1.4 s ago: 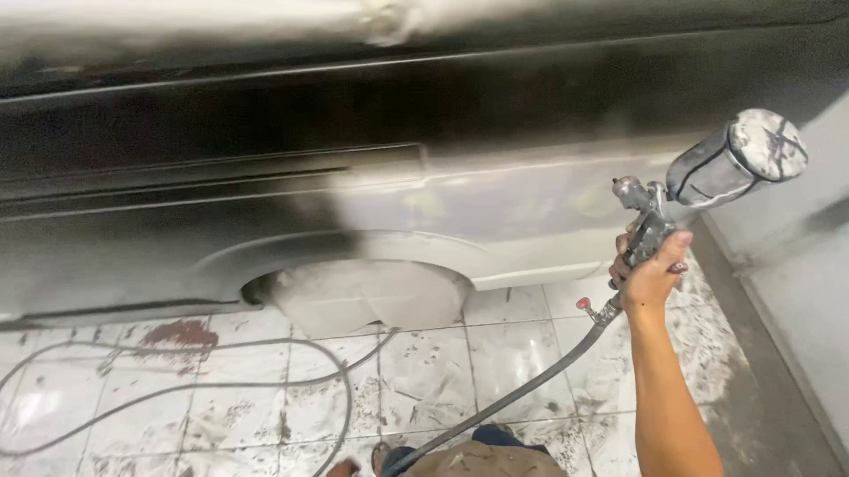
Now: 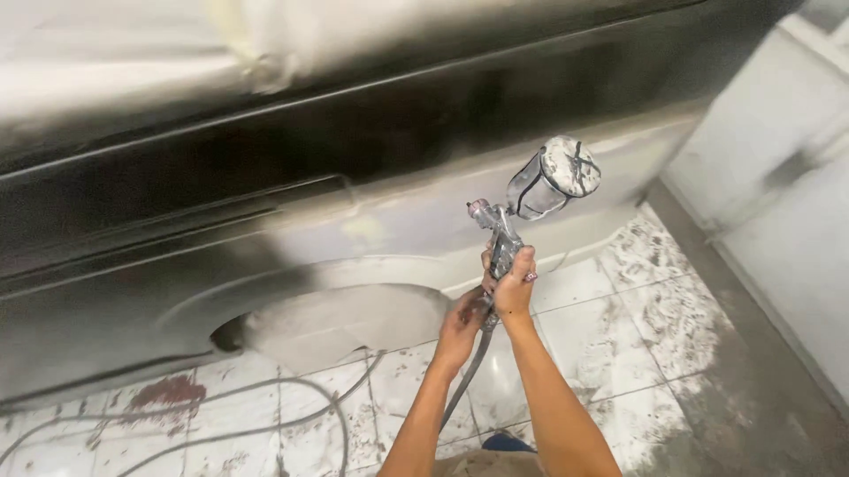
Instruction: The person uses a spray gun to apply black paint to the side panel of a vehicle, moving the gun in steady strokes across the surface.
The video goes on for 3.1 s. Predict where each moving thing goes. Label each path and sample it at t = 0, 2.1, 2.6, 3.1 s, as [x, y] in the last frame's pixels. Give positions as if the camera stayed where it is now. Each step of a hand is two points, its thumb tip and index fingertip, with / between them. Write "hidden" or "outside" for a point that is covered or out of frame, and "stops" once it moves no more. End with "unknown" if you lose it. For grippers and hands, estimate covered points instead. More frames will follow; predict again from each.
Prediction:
metal spray gun with paint cup: [517, 212] [348, 247] [582, 215] [792, 171]
gray air hose: [464, 382] [313, 474] [477, 397] [559, 374]
right hand: [533, 245]/[485, 246] [354, 277]/[339, 288] [593, 247]/[544, 245] [788, 183]/[743, 202]

